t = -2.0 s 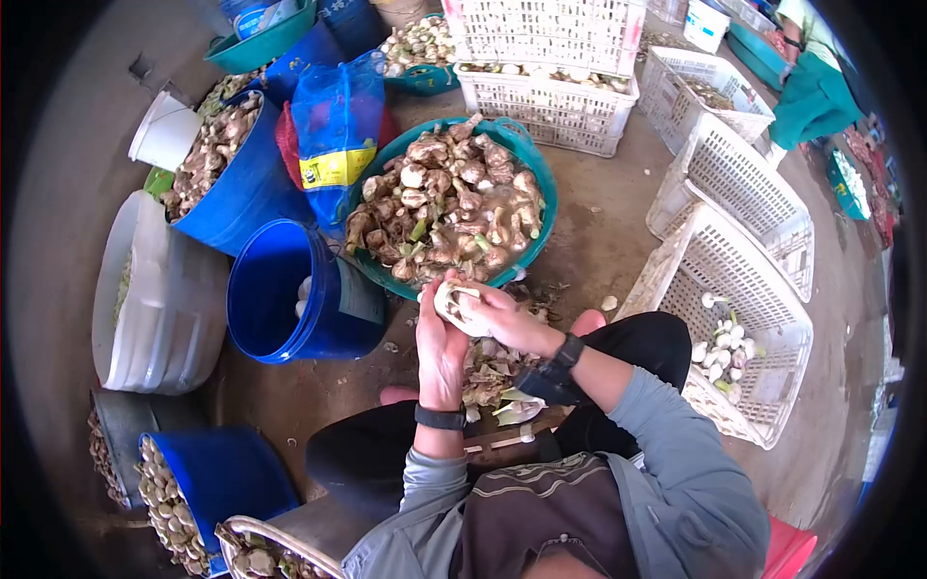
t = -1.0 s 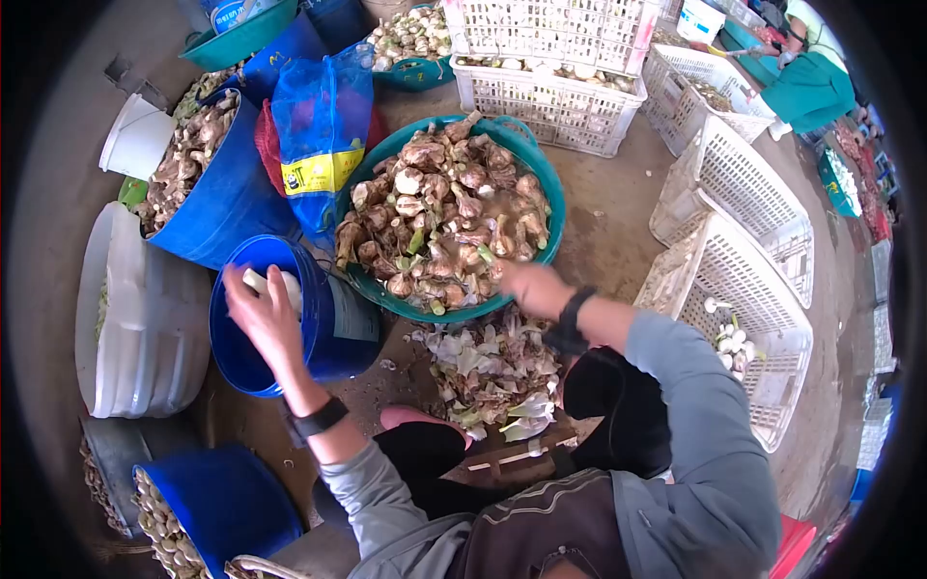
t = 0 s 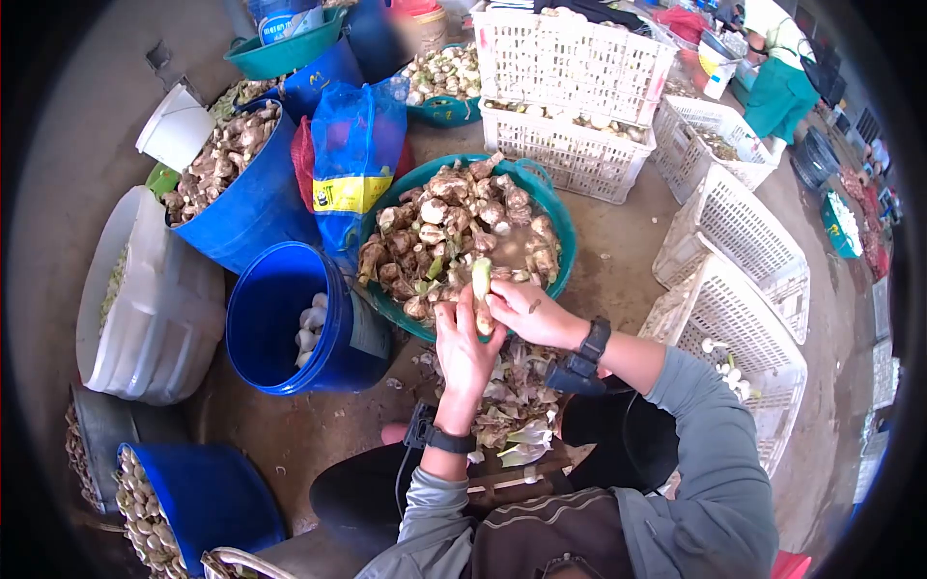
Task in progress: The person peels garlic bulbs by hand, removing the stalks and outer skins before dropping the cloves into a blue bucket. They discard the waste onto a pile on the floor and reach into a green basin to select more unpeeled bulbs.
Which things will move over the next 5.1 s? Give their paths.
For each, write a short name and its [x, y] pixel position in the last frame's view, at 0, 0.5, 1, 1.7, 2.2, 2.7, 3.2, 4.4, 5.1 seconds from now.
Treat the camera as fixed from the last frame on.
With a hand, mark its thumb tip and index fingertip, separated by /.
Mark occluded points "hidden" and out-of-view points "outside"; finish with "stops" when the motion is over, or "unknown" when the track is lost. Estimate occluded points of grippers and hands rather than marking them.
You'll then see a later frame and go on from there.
garlic bulb: [482, 298] [510, 329] [492, 349] [523, 336] [452, 337] [313, 280] hidden hidden hidden
garlic bulb: hidden hidden hidden hidden hidden [508, 299] [479, 285] [493, 318] [485, 322]
left hand: [496, 326]/[469, 286] [512, 343]/[484, 306] [474, 335]/[498, 327] [515, 339]/[509, 317] [426, 329]/[446, 316] [384, 269]/[366, 246] [496, 308]/[470, 267] [515, 335]/[471, 297] [498, 329]/[485, 305]
right hand: [489, 306]/[490, 301] [526, 328]/[512, 320] [534, 330]/[521, 338] [567, 281]/[552, 283] [521, 375]/[526, 369] [512, 289]/[513, 287] [488, 293]/[485, 276] [535, 314]/[523, 315] [523, 320]/[511, 321]

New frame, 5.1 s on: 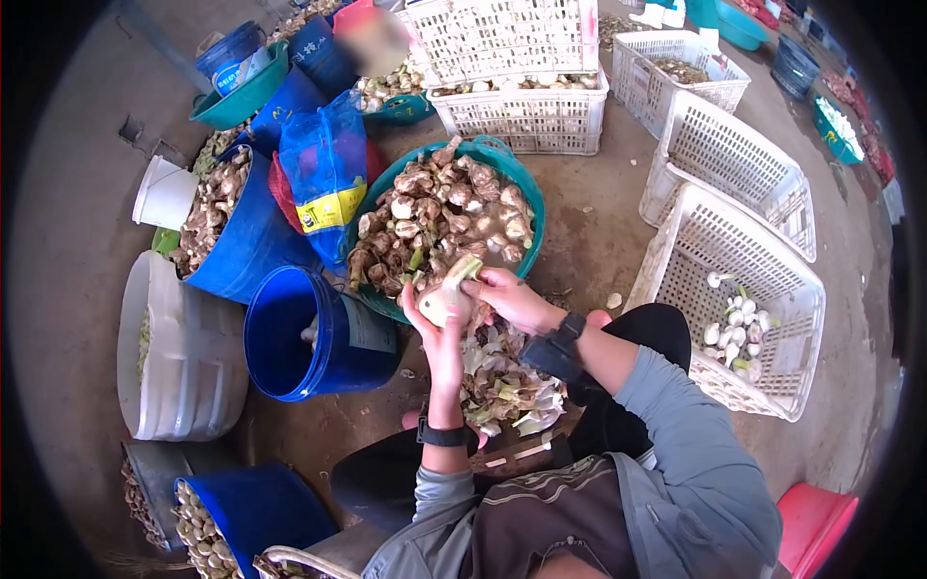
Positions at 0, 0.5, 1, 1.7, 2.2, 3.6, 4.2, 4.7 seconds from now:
garlic bulb: [446, 300] [442, 303] [442, 298] [457, 318] [430, 314] [300, 349] stops
garlic bulb: hidden hidden hidden hidden hidden [438, 262] [462, 298] [455, 287]
left hand: [433, 304]/[425, 284] [427, 302]/[420, 288] [443, 301]/[433, 284] [440, 317]/[449, 291] [393, 317]/[404, 299] [446, 279]/[418, 262] [475, 309]/[442, 279] [444, 296]/[460, 276]
right hand: [462, 291]/[455, 294] [462, 298]/[454, 300] [461, 292]/[451, 289] [490, 258]/[478, 269] [482, 340]/[486, 328] [435, 251]/[433, 256] [470, 276]/[464, 286] [467, 284]/[469, 291]

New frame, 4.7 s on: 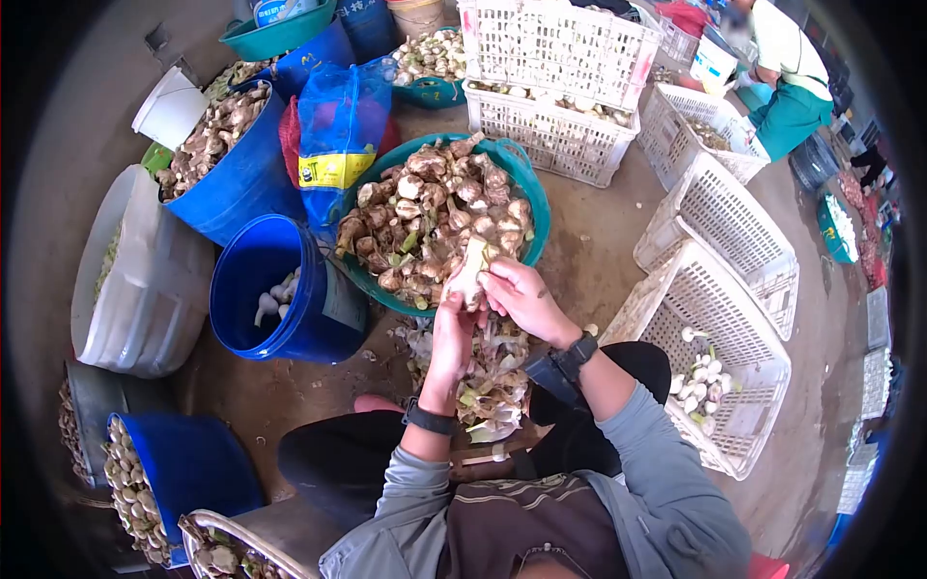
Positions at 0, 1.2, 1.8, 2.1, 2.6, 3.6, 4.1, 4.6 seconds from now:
garlic bulb: [466, 281] [445, 298] [415, 300] [570, 243] hidden hidden hidden hidden
garlic bulb: hidden hidden hidden hidden [508, 246] [472, 297] [456, 287] [447, 296]
left hand: [454, 287]/[471, 271] [432, 292]/[447, 289] [396, 290]/[414, 282] [559, 235]/[573, 228] [460, 278]/[465, 270] [495, 321]/[464, 275] [412, 273]/[461, 268] [461, 297]/[428, 277]
right hand: [481, 280]/[480, 288] [484, 269]/[472, 271] [473, 306]/[467, 302] [451, 319]/[448, 320] [505, 250]/[507, 243] [500, 276]/[486, 277] [484, 269]/[476, 275] [472, 281]/[457, 274]

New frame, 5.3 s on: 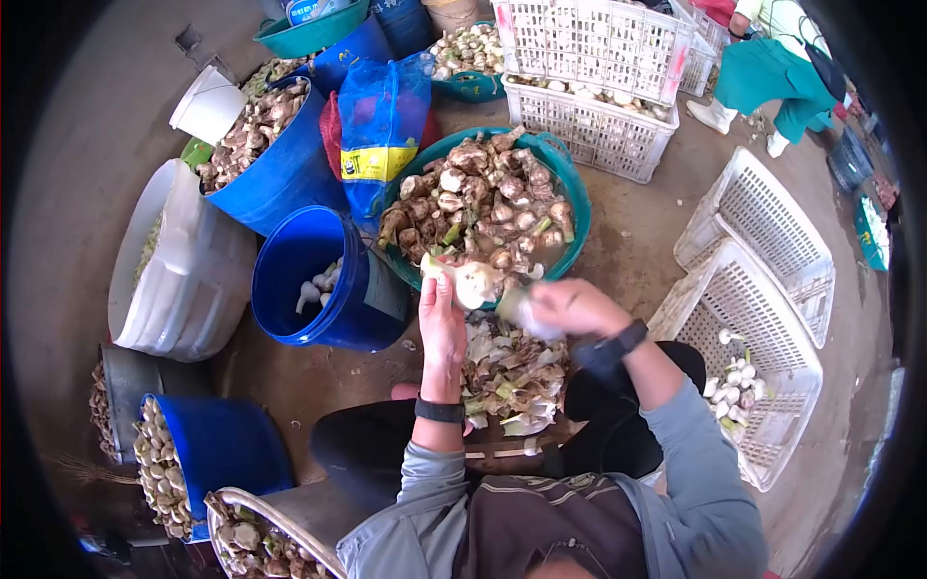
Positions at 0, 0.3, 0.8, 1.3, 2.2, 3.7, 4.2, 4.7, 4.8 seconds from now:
garlic bulb: [469, 282] [465, 271] [438, 290] [422, 289] hidden hidden hidden hidden hidden
garlic bulb with green stalk: [555, 216] [555, 216] [555, 216] [555, 216] [551, 206] [521, 269] [514, 262] [491, 285] [484, 281]
left hand: [442, 275]/[445, 257] [469, 274]/[456, 261] [409, 275]/[419, 254] [407, 280]/[414, 262] [469, 266]/[466, 253] [539, 284]/[509, 245] [501, 261]/[521, 258] [508, 281]/[497, 273] [504, 279]/[492, 266]
right hand: [533, 311]/[533, 306] [499, 285]/[503, 276] [534, 305]/[537, 297] [520, 329]/[515, 324] [535, 233]/[532, 230] [533, 255]/[525, 268] [537, 263]/[530, 272] [520, 282]/[507, 279] [526, 269]/[510, 269]

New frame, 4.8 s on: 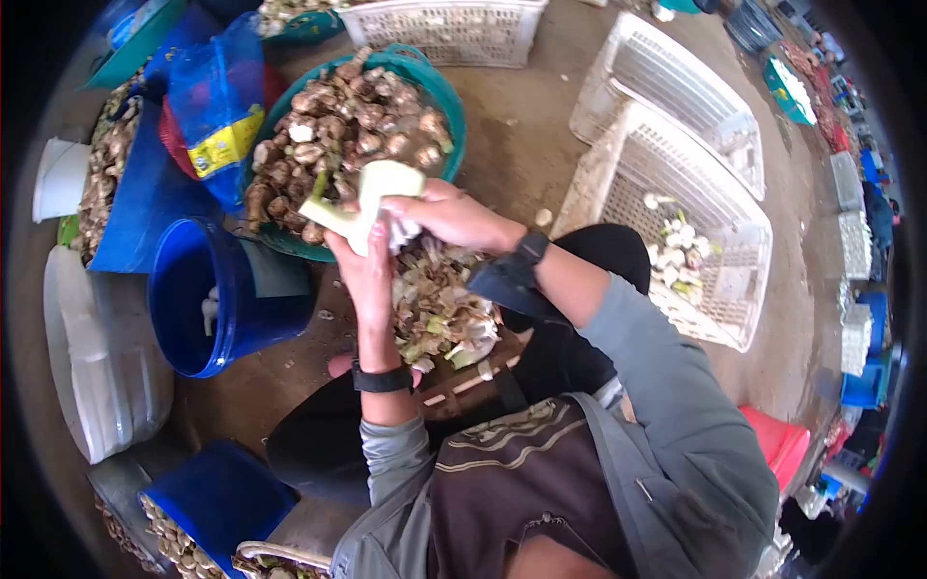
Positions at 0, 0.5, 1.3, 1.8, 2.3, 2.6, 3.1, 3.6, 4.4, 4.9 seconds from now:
garlic bulb with green stalk: [359, 226] [382, 224] [202, 254] [218, 274] stops
garlic bulb: hidden hidden hidden [401, 172] [379, 196] [390, 211] [381, 224] [367, 230] [364, 231] [371, 237]
left hand: [368, 220]/[355, 208] [356, 223]/[369, 211] [168, 251]/[164, 248] [364, 193]/[356, 185] [384, 230]/[328, 196] [391, 255]/[354, 208] [330, 221]/[361, 204] [316, 220]/[353, 211] [350, 224]/[347, 218] [328, 244]/[343, 222]
right hand: [389, 199]/[373, 205] [401, 166]/[391, 192] [420, 210]/[418, 207] [388, 167]/[373, 150] [359, 192]/[363, 195] [395, 203]/[395, 212] [386, 219]/[385, 212] [385, 218]/[377, 207] [382, 214]/[364, 205] [425, 123]/[414, 140]

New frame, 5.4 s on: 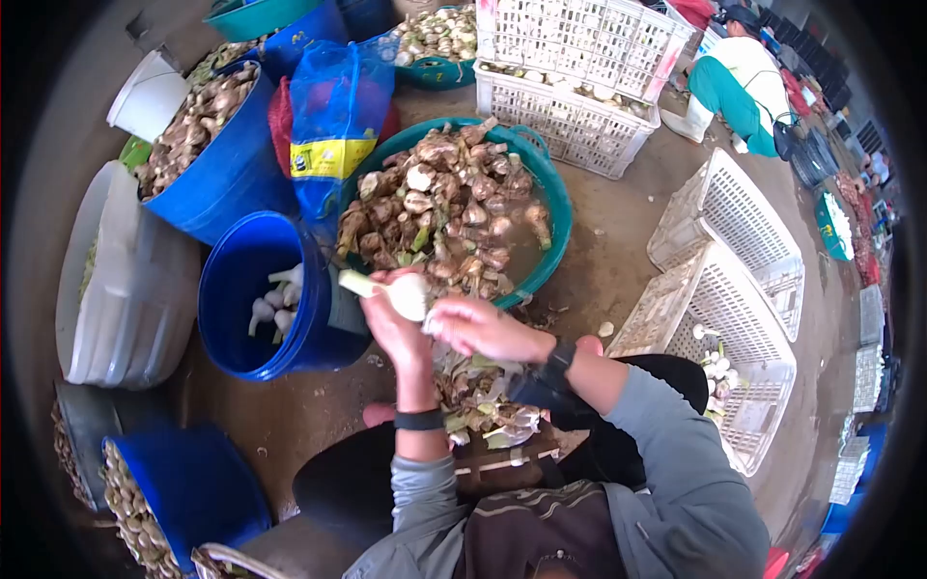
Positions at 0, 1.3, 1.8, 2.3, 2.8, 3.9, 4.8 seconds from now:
garlic bulb: [401, 295] [280, 292] [280, 292] [280, 292] [280, 292] hidden hidden
garlic bulb with green stalk: hidden [512, 290] [524, 321] [511, 320] [515, 328] [303, 275] hidden
garlic bulb: [537, 220] hidden hidden hidden hidden [529, 236] [511, 301]
left hand: [364, 289]/[381, 272] [521, 319]/[487, 277] [481, 307]/[497, 283] [473, 302]/[507, 309] [476, 314]/[494, 302] [456, 275]/[449, 246] [536, 331]/[509, 281]
right hand: [436, 322]/[431, 333] [508, 280]/[520, 278] [530, 301]/[523, 308] [542, 293]/[523, 291] [560, 274]/[545, 280] [530, 235]/[530, 234] [529, 281]/[516, 288]

